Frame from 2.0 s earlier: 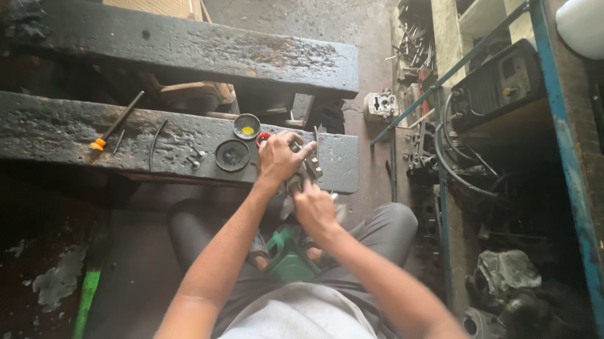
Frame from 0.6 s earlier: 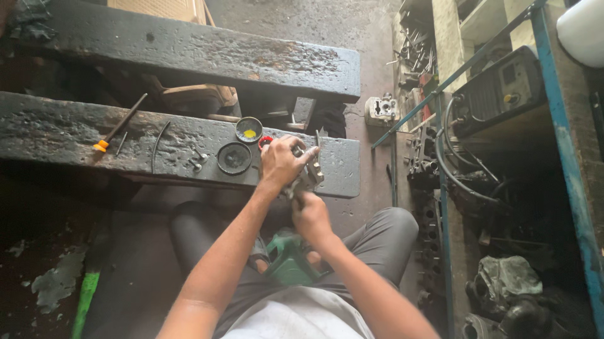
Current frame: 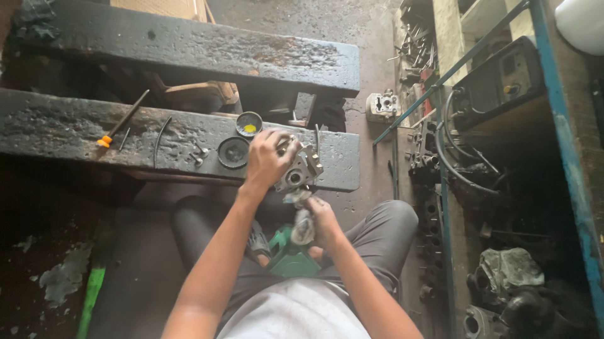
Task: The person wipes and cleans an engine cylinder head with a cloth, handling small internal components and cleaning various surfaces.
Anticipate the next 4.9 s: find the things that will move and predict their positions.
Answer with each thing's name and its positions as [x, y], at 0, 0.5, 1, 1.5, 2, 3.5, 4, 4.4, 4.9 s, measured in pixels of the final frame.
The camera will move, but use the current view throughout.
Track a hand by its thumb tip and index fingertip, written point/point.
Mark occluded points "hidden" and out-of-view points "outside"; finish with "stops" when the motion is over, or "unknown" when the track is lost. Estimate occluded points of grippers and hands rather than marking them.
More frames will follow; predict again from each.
aluminium engine cylinder head: [298, 167] [298, 171] [298, 186] [305, 212] [318, 234] [325, 284] [290, 278] [289, 283] [289, 284]
dirty grey cloth: [302, 221] [293, 215] [320, 224] [379, 252] [423, 269] [375, 250] [397, 320] [403, 320] [411, 319]
left hand: [297, 144]/[290, 139] [290, 159]/[290, 151] [279, 174]/[281, 170] [255, 206]/[253, 201] [255, 231]/[248, 226] [269, 317]/[276, 316] [213, 273]/[209, 261] [225, 252]/[229, 241] [231, 240]/[237, 233]
right hand: [306, 197]/[298, 200] [292, 201]/[291, 193] [316, 224]/[315, 204] [363, 254]/[371, 241] [417, 257]/[404, 222] [369, 269]/[339, 242] [389, 305]/[377, 284] [390, 329]/[383, 325] [394, 329]/[380, 328]

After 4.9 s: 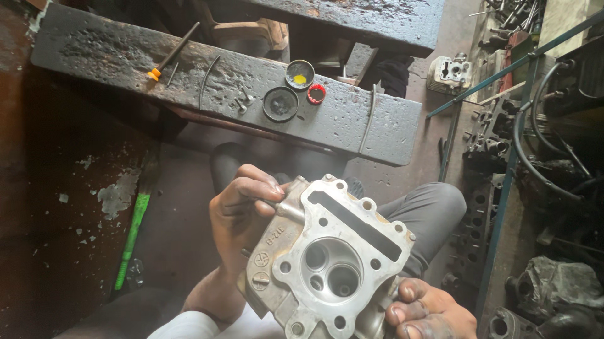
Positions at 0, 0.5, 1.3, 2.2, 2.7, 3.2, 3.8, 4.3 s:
aluminium engine cylinder head: [326, 262] [344, 261] [379, 281] [343, 190] [348, 125] [348, 127] [348, 122] [342, 126]
dirty grey cloth: [457, 328] [469, 331] [430, 216] [388, 197] [362, 162] [358, 197] [360, 147] [338, 127]
left hand: [271, 205]/[278, 198] [278, 223]/[279, 209] [288, 298]/[283, 277] [322, 173]/[319, 165] [335, 94]/[335, 95] [343, 88]/[340, 91] [345, 153]/[318, 109] [347, 159]/[320, 116]
right hand: [432, 331]/[416, 326] [464, 316]/[450, 294] [431, 216]/[419, 195] [378, 193]/[375, 181] [368, 170]/[376, 151] [369, 209]/[365, 198] [359, 153]/[357, 143] [342, 128]/[350, 126]

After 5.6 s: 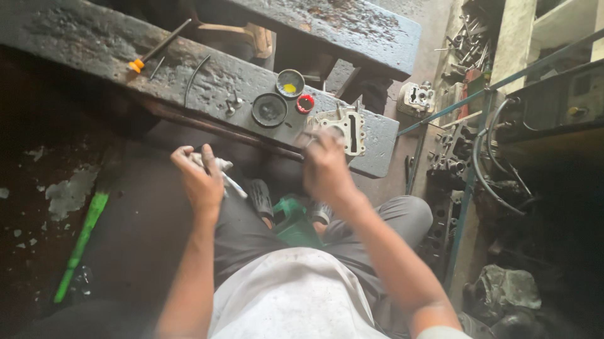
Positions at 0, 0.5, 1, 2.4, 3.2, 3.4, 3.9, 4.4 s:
dirty grey cloth: [215, 169] [222, 158] stops
left hand: [212, 150]/[194, 150] [213, 161]/[211, 144] stops
right hand: [309, 158]/[297, 141] [315, 91]/[319, 103] [311, 96]/[318, 102] [340, 145]/[330, 129] [342, 134]/[332, 123] [324, 101]/[313, 105] [312, 94]/[321, 102] [315, 90]/[315, 98]

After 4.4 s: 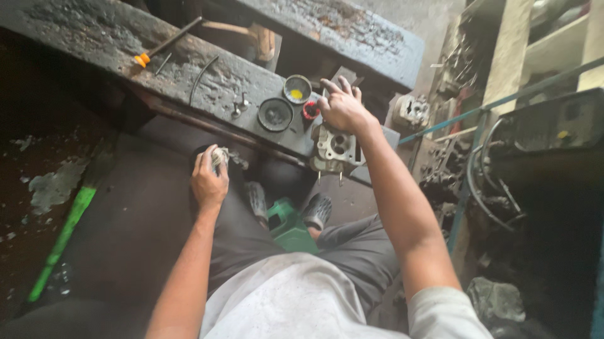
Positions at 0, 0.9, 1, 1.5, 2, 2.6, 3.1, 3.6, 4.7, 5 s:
dirty grey cloth: [223, 157] [223, 159] [223, 160] [237, 173] [260, 201] [233, 161] [247, 178] [242, 176] [220, 177] [218, 176]
small steel engine valve: [243, 101] [243, 101] [243, 101] [243, 101] [243, 101] [248, 94] [249, 131] [251, 177] [315, 96] [325, 100]
left hand: [221, 157]/[215, 144] [222, 159]/[216, 146] [222, 159]/[215, 146] [229, 165]/[233, 161] [210, 160]/[231, 172] [215, 142]/[223, 149] [242, 158]/[251, 160] [231, 152]/[244, 170] [189, 158]/[211, 170] [188, 157]/[211, 169]
right hand: [324, 99]/[322, 107] [353, 156]/[338, 151] [355, 157]/[339, 152] [341, 180]/[331, 159] [281, 225]/[261, 204] [249, 88]/[247, 82] [255, 174]/[257, 156] [253, 180]/[251, 163] [313, 97]/[312, 87] [331, 93]/[335, 87]

